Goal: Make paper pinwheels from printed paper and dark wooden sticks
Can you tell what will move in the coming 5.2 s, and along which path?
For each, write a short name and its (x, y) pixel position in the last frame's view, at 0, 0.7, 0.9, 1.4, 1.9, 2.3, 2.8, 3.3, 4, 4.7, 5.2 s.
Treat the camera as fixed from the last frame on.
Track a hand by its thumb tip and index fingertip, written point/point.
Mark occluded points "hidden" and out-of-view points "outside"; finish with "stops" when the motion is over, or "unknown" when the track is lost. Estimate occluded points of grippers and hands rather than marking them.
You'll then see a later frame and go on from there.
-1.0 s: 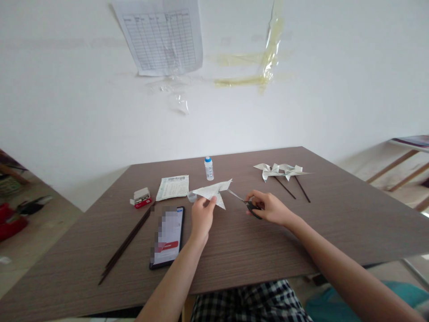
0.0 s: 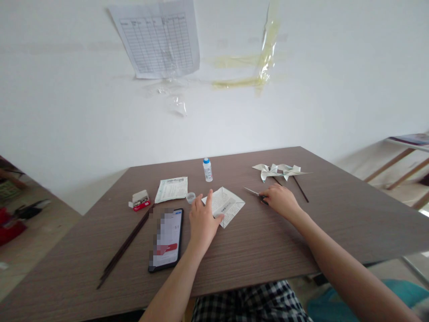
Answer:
printed paper square with diagonal cuts: (225, 206) (219, 214) (214, 215) (214, 214) (212, 215) (211, 215) (211, 215) (212, 215) (213, 216) (218, 215) (226, 213)
small black-handled scissors: (259, 195) (233, 191) (220, 189) (207, 188) (202, 187) (197, 187) stops
glue bottle with blue top: (207, 170) (207, 170) (207, 170) (207, 170) (207, 170) (207, 170) (207, 170) (207, 170) (206, 170) (217, 174) (233, 181)
left hand: (217, 214)/(211, 195) (209, 229)/(214, 217) (205, 229)/(207, 220) (204, 229)/(207, 222) (204, 232)/(211, 224) (204, 233)/(211, 225) (203, 233)/(212, 224) (205, 230)/(209, 223) (207, 231)/(211, 223) (212, 232)/(213, 222) (220, 229)/(222, 219)
right hand: (265, 198)/(259, 196) (238, 193)/(234, 194) (223, 191)/(222, 192) (214, 190)/(209, 190) (212, 191)/(208, 193) (205, 193)/(201, 193) (209, 190)/(200, 191) (214, 181)/(204, 177) (213, 180)/(201, 170) (227, 180)/(212, 175) (239, 186)/(225, 180)

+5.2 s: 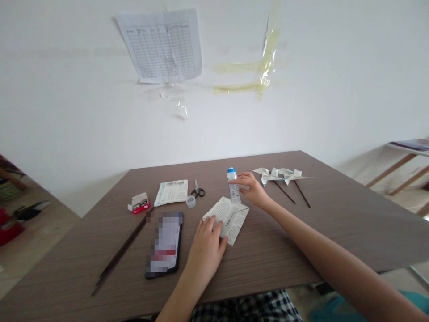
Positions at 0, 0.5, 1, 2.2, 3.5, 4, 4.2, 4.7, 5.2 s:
glue bottle with blue top: (233, 185) (236, 186) (231, 198) (230, 202) (234, 192) (236, 186) (234, 184) (232, 182) (220, 177)
right hand: (240, 190)/(226, 184) (227, 193)/(228, 190) (223, 204)/(233, 207) (223, 209)/(230, 209) (225, 201)/(229, 200) (234, 194)/(224, 183) (238, 195)/(223, 182) (236, 190)/(224, 181) (224, 183)/(212, 175)

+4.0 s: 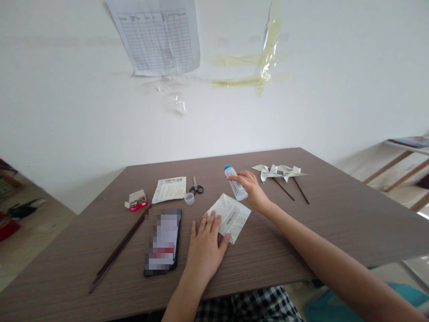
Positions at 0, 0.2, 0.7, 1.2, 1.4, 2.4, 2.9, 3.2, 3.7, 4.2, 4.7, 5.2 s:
glue bottle with blue top: (235, 182) (233, 181) (231, 179) (219, 173) (212, 172) (202, 171) stops
left hand: (222, 233)/(221, 218) (222, 233)/(221, 218) (221, 234)/(221, 218) (220, 234)/(220, 217) (220, 234)/(218, 218) (217, 234)/(216, 218) (218, 233)/(218, 217) (217, 233)/(216, 217) (218, 233)/(219, 218) (218, 231)/(225, 229) (219, 230)/(224, 232) (216, 231)/(223, 228)
right hand: (233, 191)/(222, 180) (237, 192)/(222, 178) (235, 187)/(222, 178) (223, 180)/(211, 172) (218, 178)/(205, 170) (223, 203)/(218, 199) (230, 231)/(228, 224) (230, 228)/(227, 221) (230, 223)/(227, 222) (228, 226)/(228, 227) (232, 234)/(228, 230) (232, 226)/(231, 235)

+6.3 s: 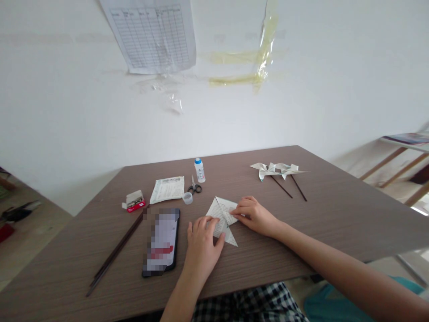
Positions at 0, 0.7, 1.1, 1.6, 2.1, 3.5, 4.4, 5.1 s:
right hand: (234, 215)/(229, 217) (234, 217)/(228, 221) (234, 217)/(228, 222) (234, 223)/(227, 223) (235, 222)/(228, 223) (231, 224)/(225, 221) stops

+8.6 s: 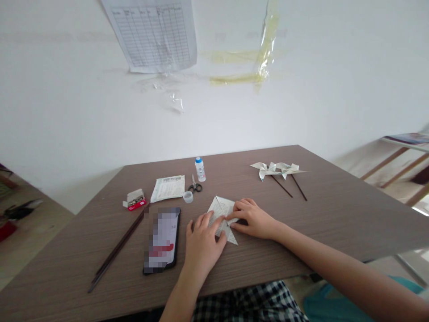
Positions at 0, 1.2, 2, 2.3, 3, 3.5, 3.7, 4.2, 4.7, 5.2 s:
right hand: (231, 225)/(224, 221) (232, 225)/(226, 221) (232, 226)/(226, 221) (232, 225)/(226, 221) (234, 220)/(227, 217) (235, 218)/(228, 214) (235, 217)/(228, 214) (235, 221)/(228, 219) stops

